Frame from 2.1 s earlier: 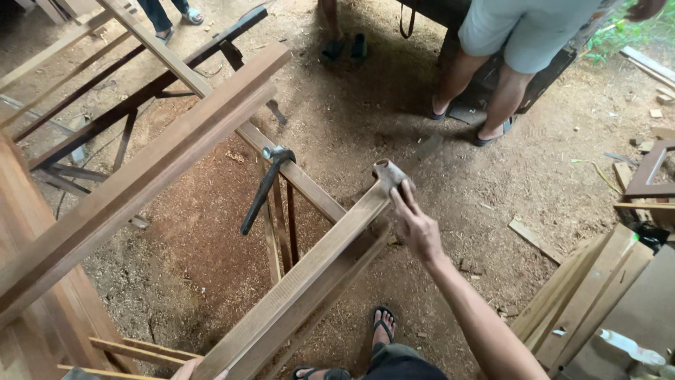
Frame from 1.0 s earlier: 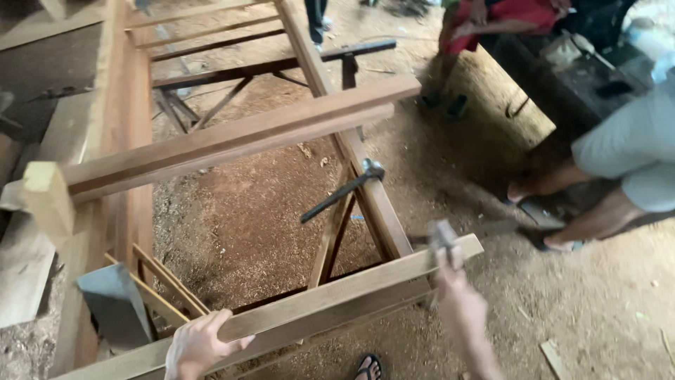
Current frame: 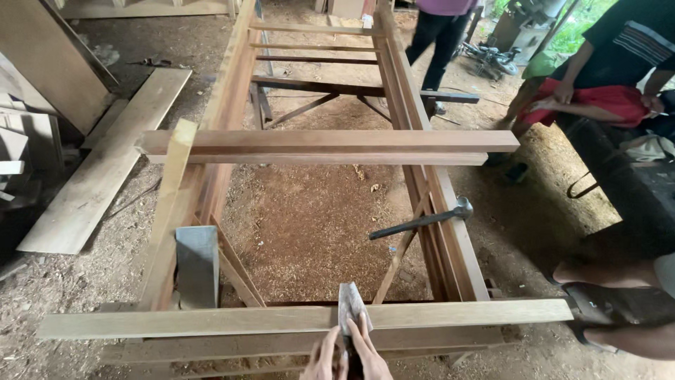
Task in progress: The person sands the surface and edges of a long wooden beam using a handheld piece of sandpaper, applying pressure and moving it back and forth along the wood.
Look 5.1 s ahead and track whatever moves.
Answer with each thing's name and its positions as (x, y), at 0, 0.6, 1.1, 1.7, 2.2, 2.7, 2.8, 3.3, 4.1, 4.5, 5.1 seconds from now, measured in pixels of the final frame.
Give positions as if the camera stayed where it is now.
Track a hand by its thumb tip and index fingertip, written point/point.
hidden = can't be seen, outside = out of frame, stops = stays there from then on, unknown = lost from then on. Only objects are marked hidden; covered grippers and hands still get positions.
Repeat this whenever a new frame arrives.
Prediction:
folded grey sandpaper: (352, 306) (349, 308) (345, 303) (281, 313) (294, 304) (291, 305) (247, 304) (235, 311) (167, 324) (100, 336) (11, 350)
long pale wooden beam: (306, 319) (306, 319) (327, 319) (346, 324) (344, 324) (336, 320) (332, 316) (343, 312) (355, 311) (360, 309) (353, 305)
left hand: (342, 354)/(334, 329) (343, 364)/(331, 324) (333, 366)/(333, 324) (282, 346)/(284, 340) (286, 353)/(281, 337) (294, 340)/(297, 326) (257, 340)/(257, 331) (235, 363)/(231, 347) (184, 356)/(197, 344) (104, 365)/(120, 350) (31, 379)/outside
right hand: (353, 352)/(351, 323) (361, 354)/(357, 349) (367, 337)/(358, 316) (384, 300)/(387, 292) (382, 297)/(390, 301) (377, 316)/(389, 301) (376, 314)/(389, 302) (376, 308)/(387, 296) (388, 304)/(399, 299) (396, 297)/(408, 297) (399, 293)/(420, 297)

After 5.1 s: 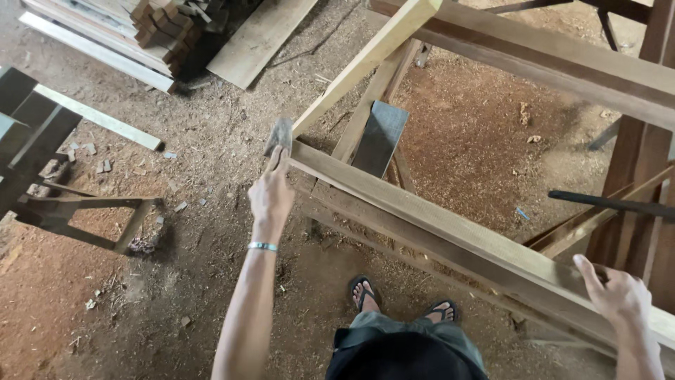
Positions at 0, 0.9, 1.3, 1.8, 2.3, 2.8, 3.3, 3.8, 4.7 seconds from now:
folded grey sandpaper: (280, 138) (435, 204) (365, 164) (372, 173) (335, 164) (328, 155) (413, 204) (422, 201) (336, 154)
long pale wooden beam: (485, 243) (499, 246) (500, 250) (502, 248) (503, 253) (494, 249) (492, 247) (495, 246) (497, 244)
left hand: (291, 169)/(302, 184) (398, 238)/(419, 212) (370, 209)/(368, 187) (380, 229)/(385, 192) (343, 217)/(345, 181) (316, 196)/(323, 173) (365, 237)/(388, 207) (385, 232)/(399, 208) (336, 194)/(340, 163)
right hand: (579, 263)/(590, 278) (584, 259)/(600, 268) (587, 260)/(599, 271) (590, 260)/(599, 274) (587, 264)/(596, 277) (577, 261)/(591, 275) (576, 259)/(590, 272) (581, 259)/(594, 275) (592, 257)/(601, 265)

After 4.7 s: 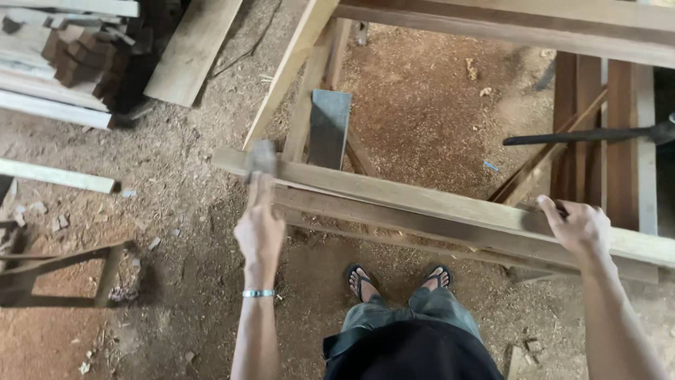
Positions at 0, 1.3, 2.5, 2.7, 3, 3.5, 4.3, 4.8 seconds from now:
folded grey sandpaper: (263, 160) (234, 155) (260, 158) (372, 171) (346, 169) (459, 195) (390, 164) (404, 173)
long pale wooden beam: (456, 208) (456, 208) (457, 205) (464, 214) (472, 213) (473, 214) (461, 206) (453, 209)
left hand: (274, 200)/(271, 168) (258, 203)/(248, 158) (277, 202)/(272, 158) (357, 230)/(371, 194) (328, 222)/(343, 184) (432, 231)/(440, 203) (377, 217)/(379, 187) (382, 227)/(400, 195)
right hand: (540, 199)/(551, 205) (542, 199)/(554, 209) (537, 194)/(550, 212) (538, 199)/(543, 213) (542, 201)/(548, 216) (532, 203)/(536, 215) (528, 200)/(527, 204) (529, 201)/(530, 202)

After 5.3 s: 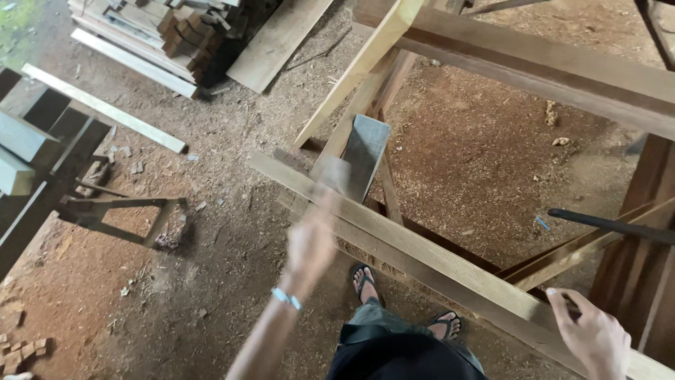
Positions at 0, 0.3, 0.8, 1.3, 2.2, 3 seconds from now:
folded grey sandpaper: (332, 177) (340, 186) (399, 216) (276, 163) (317, 171) (349, 190)
left hand: (326, 224)/(334, 194) (318, 226)/(331, 200) (380, 233)/(383, 218) (285, 202)/(279, 172) (310, 222)/(316, 188) (336, 247)/(340, 210)

